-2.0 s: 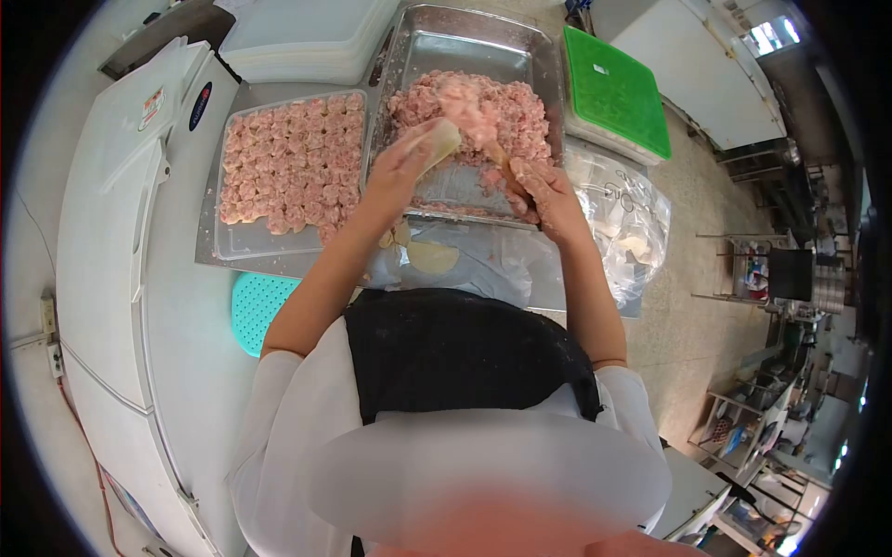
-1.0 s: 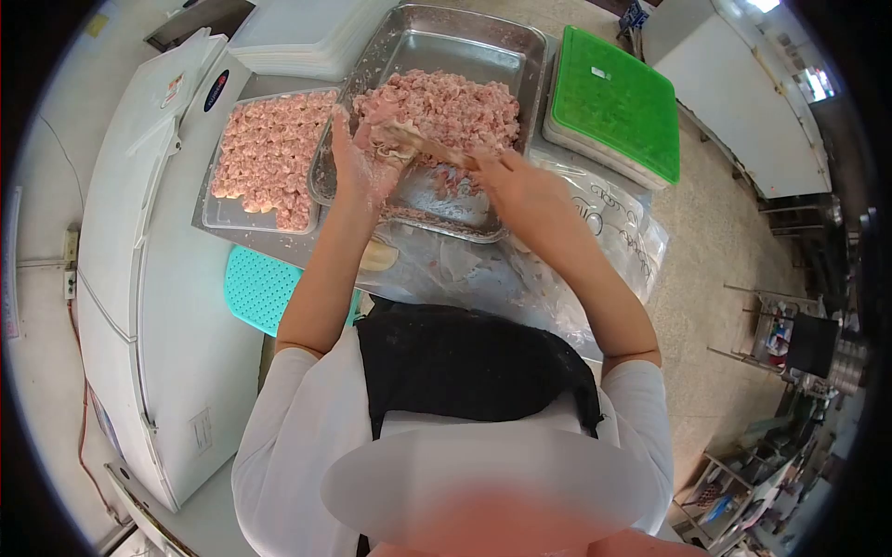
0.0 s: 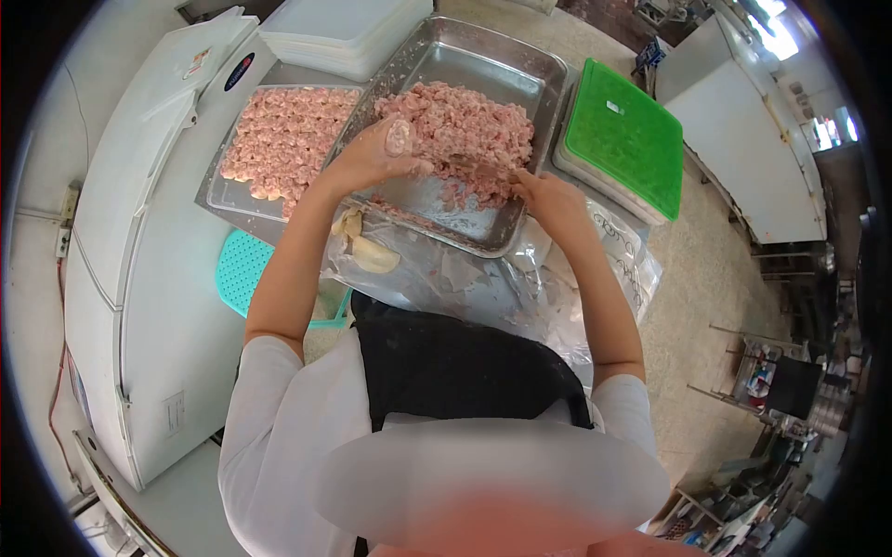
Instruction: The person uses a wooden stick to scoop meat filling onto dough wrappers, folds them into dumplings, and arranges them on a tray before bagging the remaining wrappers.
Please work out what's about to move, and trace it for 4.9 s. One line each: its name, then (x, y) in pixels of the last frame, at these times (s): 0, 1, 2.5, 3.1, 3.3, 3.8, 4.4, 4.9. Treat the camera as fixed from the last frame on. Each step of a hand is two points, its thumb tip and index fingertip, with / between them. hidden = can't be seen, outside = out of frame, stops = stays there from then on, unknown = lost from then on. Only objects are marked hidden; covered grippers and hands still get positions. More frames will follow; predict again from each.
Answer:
wooden filling spatula: (493, 168) (248, 186) hidden (407, 212) (393, 203) (441, 157) (463, 151) (463, 163)
dumpling wrapper with meat filling: (399, 138) (215, 170) hidden hidden hidden hidden hidden hidden
dumpling wrapper with meat filling: (375, 256) (375, 256) hidden (320, 182) (319, 170) (369, 136) (414, 145) (410, 151)
left hand: (417, 163)/(410, 140) (221, 188)/(222, 152) (380, 259)/(380, 250) (301, 169)/(319, 157) (302, 151)/(322, 147) (346, 116)/(359, 112) (375, 107)/(431, 115) (379, 109)/(424, 115)
right hand: (525, 191)/(523, 179) (267, 214)/(274, 199) (491, 203)/(494, 207) (421, 210)/(433, 214) (415, 203)/(412, 204) (441, 162)/(427, 173) (485, 181)/(488, 173) (499, 198)/(504, 176)

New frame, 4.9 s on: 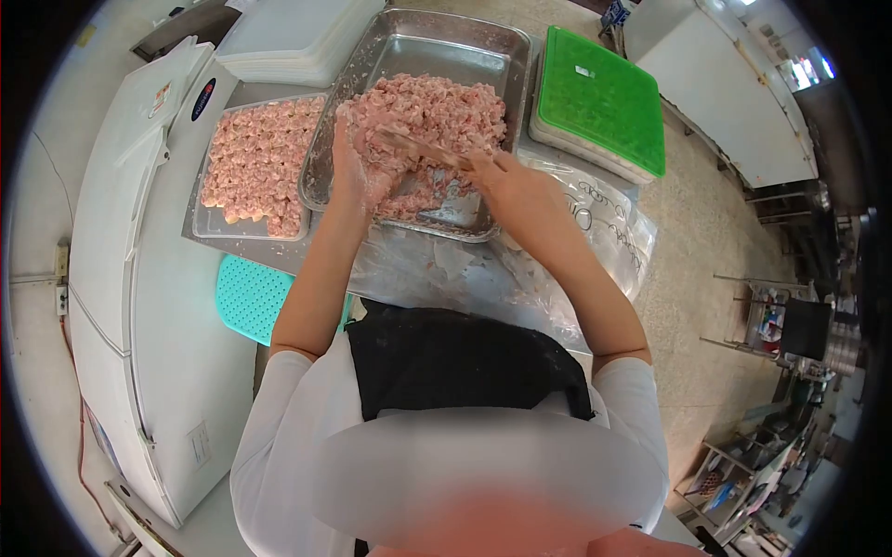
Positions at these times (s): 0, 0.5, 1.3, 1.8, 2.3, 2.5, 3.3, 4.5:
wooden filling spatula: (433, 153) (436, 151) (432, 168) (476, 143) (348, 179) (299, 188) (392, 221) (424, 210)
dumpling wrapper with meat filling: (382, 149) (394, 133) (405, 144) (370, 151) (292, 168) (238, 193) (207, 219) (218, 207)
left hand: (342, 113)/(389, 110) (407, 148)/(411, 99) (411, 163)/(412, 131) (386, 169)/(380, 144) (308, 202)/(308, 151) (258, 221)/(258, 170) (216, 225)/(198, 201) (325, 231)/(322, 220)
right hand: (475, 182)/(478, 160) (496, 176)/(486, 169) (479, 174)/(468, 161) (515, 172)/(513, 159) (372, 205)/(374, 186) (293, 221)/(299, 196) (367, 252)/(370, 241) (438, 219)/(449, 221)

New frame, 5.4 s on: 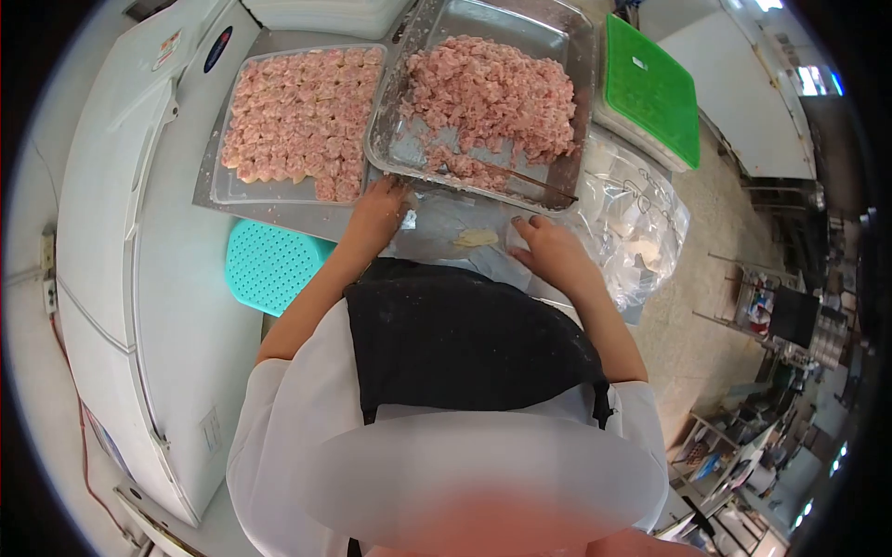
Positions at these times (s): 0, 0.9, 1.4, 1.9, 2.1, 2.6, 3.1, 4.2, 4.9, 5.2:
clear plastic sheet: (467, 231) (599, 248) (581, 252) (603, 267) (610, 271) (598, 267) stops
stack of round dough wrappers: hidden hidden hidden hidden hidden (623, 219) (699, 247) (431, 231) (451, 227) (442, 248)
clear plastic wrapping: hidden hidden hidden hidden hidden hidden (702, 239) (440, 221) (469, 219) (451, 240)
left hand: (404, 208)/(406, 183) (531, 160)/(542, 149) (604, 257)/(619, 251) (596, 283)/(605, 267) (611, 276)/(622, 265) (617, 232)/(619, 222) (595, 233)/(608, 222) (420, 238)/(439, 199) (396, 217)/(404, 197) (447, 229)/(452, 213)
right hand: (513, 257)/(513, 226) (625, 243)/(640, 235) (607, 271)/(612, 253) (629, 264)/(631, 256) (634, 237)/(643, 222) (614, 236)/(631, 208) (684, 262)/(707, 249) (454, 231)/(465, 221) (481, 238)/(485, 239) (459, 241)/(473, 229)

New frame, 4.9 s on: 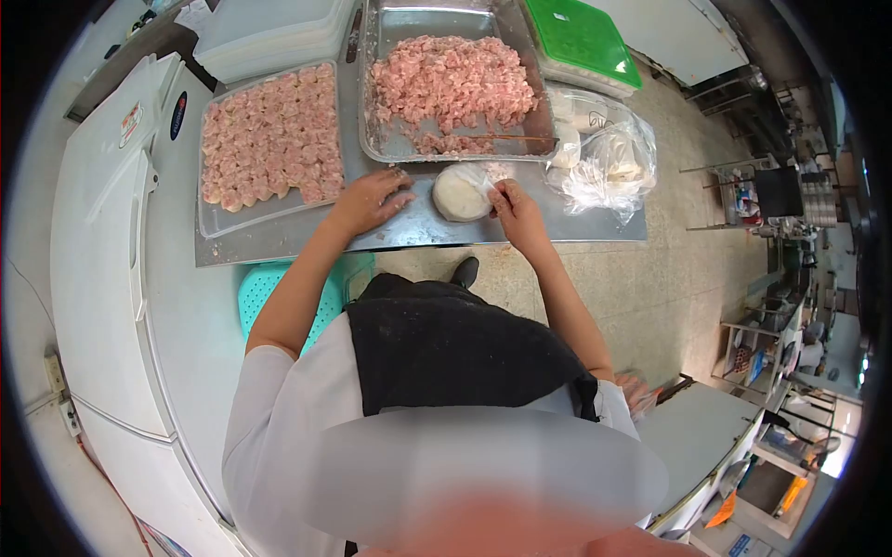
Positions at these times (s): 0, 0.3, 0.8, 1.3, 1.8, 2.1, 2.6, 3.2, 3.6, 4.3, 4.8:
stack of round dough wrappers: (461, 194) (466, 208) (455, 199) (449, 203) (449, 203) (452, 203) (451, 208) (461, 218) stops
thin stack of round dough wrappers: hidden hidden hidden hidden (448, 197) (454, 199) (453, 202) (485, 186) (454, 173) (431, 195) (463, 174)
clear plastic wrapping: (474, 184) (468, 201) (458, 192) (448, 212) (443, 244) (448, 241) (456, 238) (473, 237) stops
left hand: (408, 202)/(408, 183) (461, 192)/(461, 176) (444, 187)/(444, 172) (418, 206)/(417, 179) (420, 228)/(421, 179) (445, 239)/(443, 172) (413, 234)/(413, 198) (470, 193)/(467, 164) (432, 127)/(489, 134) (383, 123)/(478, 124) (379, 136)/(475, 141)
right hand: (492, 194)/(495, 196) (478, 195)/(486, 182) (473, 204)/(480, 184) (490, 200)/(502, 173) (480, 185)/(477, 175) (482, 194)/(482, 179) (455, 235)/(459, 208) (509, 187)/(496, 171) (458, 215)/(449, 197) (426, 223)/(410, 203) (465, 178)/(464, 156)

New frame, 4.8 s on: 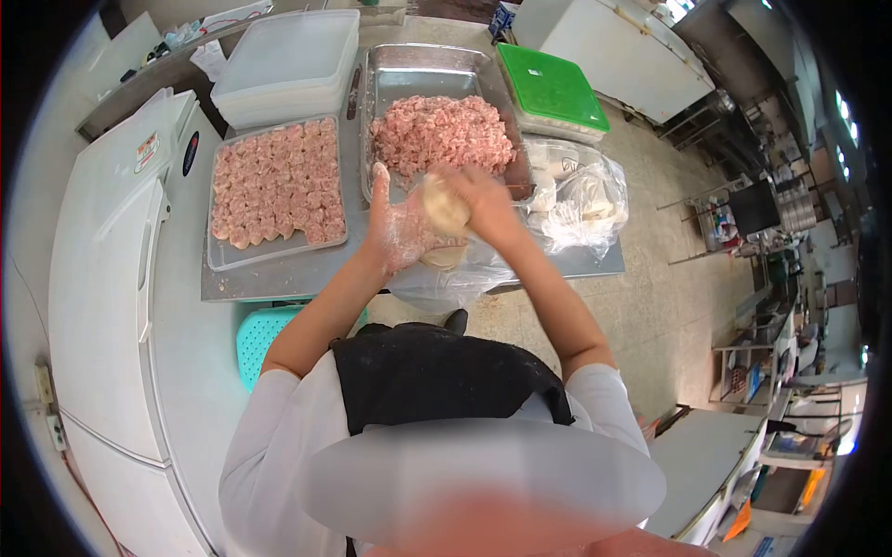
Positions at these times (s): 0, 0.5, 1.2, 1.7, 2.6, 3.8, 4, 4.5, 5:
wooden filling spatula: (489, 185) (489, 185) (489, 185) (484, 186) (470, 193) (453, 185) (455, 202) (443, 198) (466, 133)
dumpling wrapper with meat filling: hidden hidden hidden hidden (441, 230) (443, 210) (399, 194) (350, 174) (465, 114)
thin stack of round dough wrappers: (445, 206) (416, 237) (435, 237) (449, 243) stops
left hand: (373, 170)/(454, 174) (395, 170)/(473, 184) (413, 212)/(429, 209) (446, 234)/(445, 226) (427, 237)/(423, 234) (423, 204)/(428, 203) (383, 188)/(394, 180) (336, 171)/(340, 164) (437, 100)/(460, 95)
right hand: (447, 209)/(445, 189) (428, 224)/(425, 201) (465, 229)/(462, 213) (501, 189)/(495, 177) (498, 185)/(499, 186) (456, 199)/(448, 194) (457, 219)/(456, 217) (460, 194)/(467, 194) (496, 149)/(488, 141)

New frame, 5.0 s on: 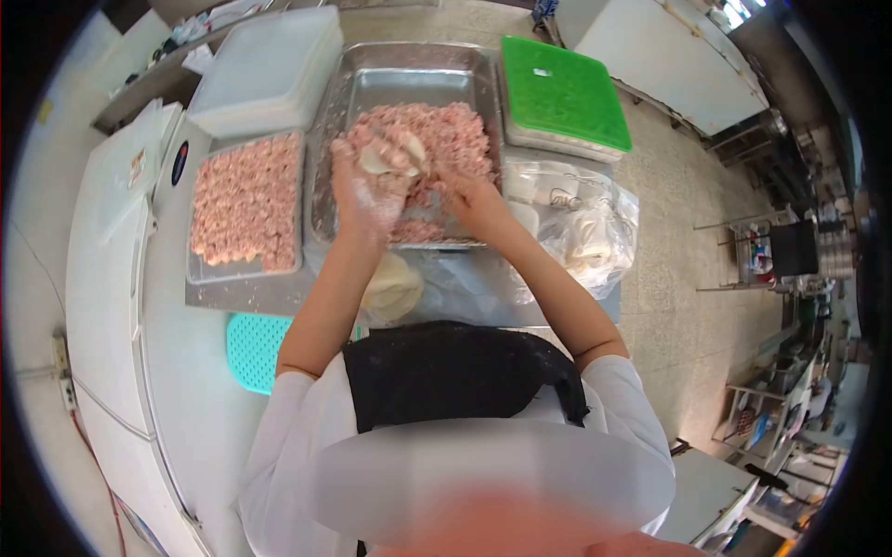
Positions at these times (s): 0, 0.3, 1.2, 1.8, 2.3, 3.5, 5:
wooden filling spatula: (417, 163) (458, 180) (398, 204) (467, 170) (457, 164) (363, 226) (412, 209)
dumpling wrapper with meat filling: (390, 153) (415, 174) (359, 195) (380, 164) (404, 169) (214, 244) (239, 241)
left hand: (350, 142)/(387, 128) (362, 144)/(402, 131) (376, 217)/(386, 186) (391, 181)/(386, 136) (424, 178)/(418, 158) (226, 266)/(219, 241) (235, 249)/(232, 224)
right hand: (443, 189)/(438, 176) (499, 199)/(496, 186) (446, 238)/(433, 214) (505, 199)/(494, 181) (496, 186)/(489, 173) (361, 258)/(359, 236) (423, 249)/(424, 239)

